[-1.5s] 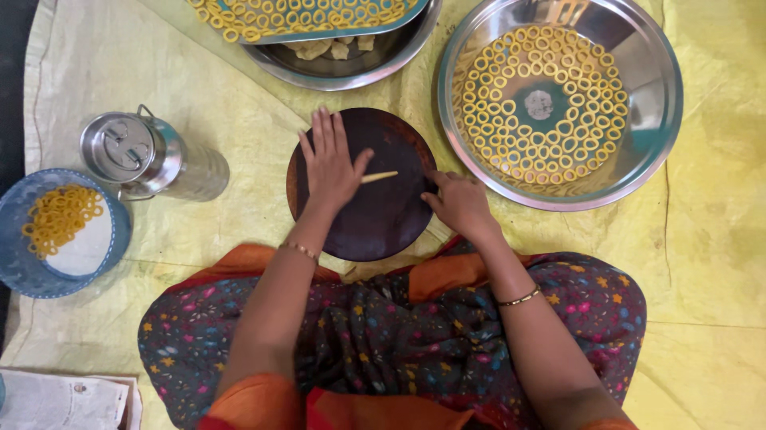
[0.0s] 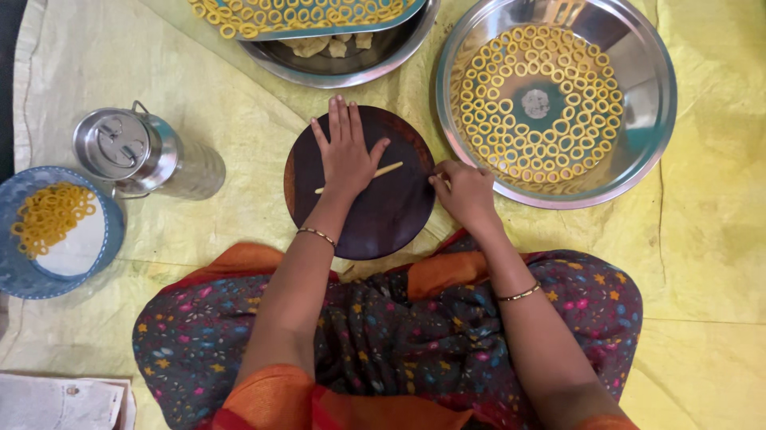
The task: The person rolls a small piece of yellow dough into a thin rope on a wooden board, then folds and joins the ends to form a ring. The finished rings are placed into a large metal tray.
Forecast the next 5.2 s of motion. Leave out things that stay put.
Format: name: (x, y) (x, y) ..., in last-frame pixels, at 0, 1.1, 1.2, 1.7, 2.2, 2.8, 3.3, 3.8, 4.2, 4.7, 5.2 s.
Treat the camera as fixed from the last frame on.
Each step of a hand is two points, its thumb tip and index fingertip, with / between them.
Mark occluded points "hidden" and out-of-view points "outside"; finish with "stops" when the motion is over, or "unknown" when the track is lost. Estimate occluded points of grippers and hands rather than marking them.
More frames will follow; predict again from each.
yellow dough rope: (359, 178) (378, 213) (374, 201) (375, 204) (375, 171) (384, 195) (373, 188) (372, 219) (365, 223) (375, 197) (361, 201)
short yellow dough piece: hidden hidden hidden hidden hidden hidden hidden hidden hidden (308, 241) (318, 178)
left hand: (390, 141)/(352, 102) (435, 228)/(416, 177) (429, 203)/(407, 151) (437, 225)/(429, 172) (432, 143)/(412, 94) (444, 191)/(432, 142) (364, 193)/(356, 178) (368, 206)/(369, 214) (354, 216)/(359, 217) (322, 211)/(327, 211) (316, 163)/(323, 158)
right hand: (432, 180)/(437, 175) (445, 164)/(460, 136) (448, 160)/(466, 131) (454, 152)/(482, 123) (454, 152)/(481, 123) (457, 159)/(480, 129) (416, 187)/(420, 172) (380, 223)/(373, 206) (371, 221)/(368, 208) (392, 190)/(387, 175) (395, 196)/(397, 178)

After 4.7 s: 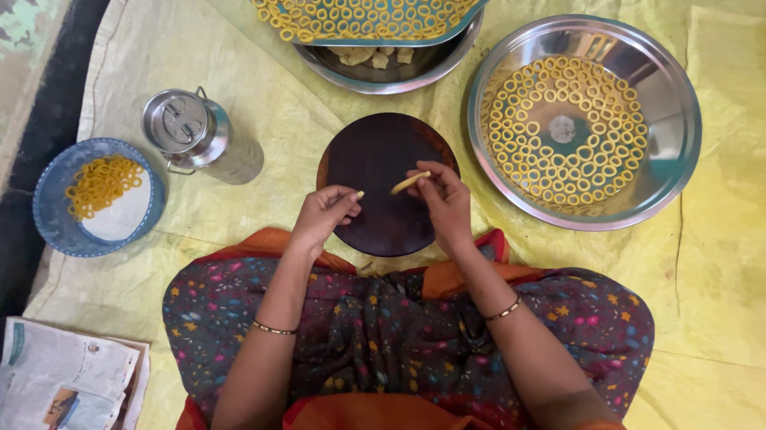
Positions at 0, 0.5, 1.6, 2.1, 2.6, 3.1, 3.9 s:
yellow dough rope: (409, 180) (393, 187) (389, 177) stops
short yellow dough piece: (358, 195) (366, 149) (414, 53) stops
left hand: (355, 195)/(358, 196) (352, 152)/(359, 149) (384, 184)/(381, 176) (396, 95)/(402, 79) (384, 114)/(376, 115) (369, 118)/(388, 120) (367, 98)/(377, 91)
right hand: (423, 180)/(419, 167) (422, 190)/(427, 172) (442, 175)/(445, 165) (447, 171)/(449, 162) (436, 175)/(441, 165) (434, 177)/(440, 168) (434, 182)/(439, 174)

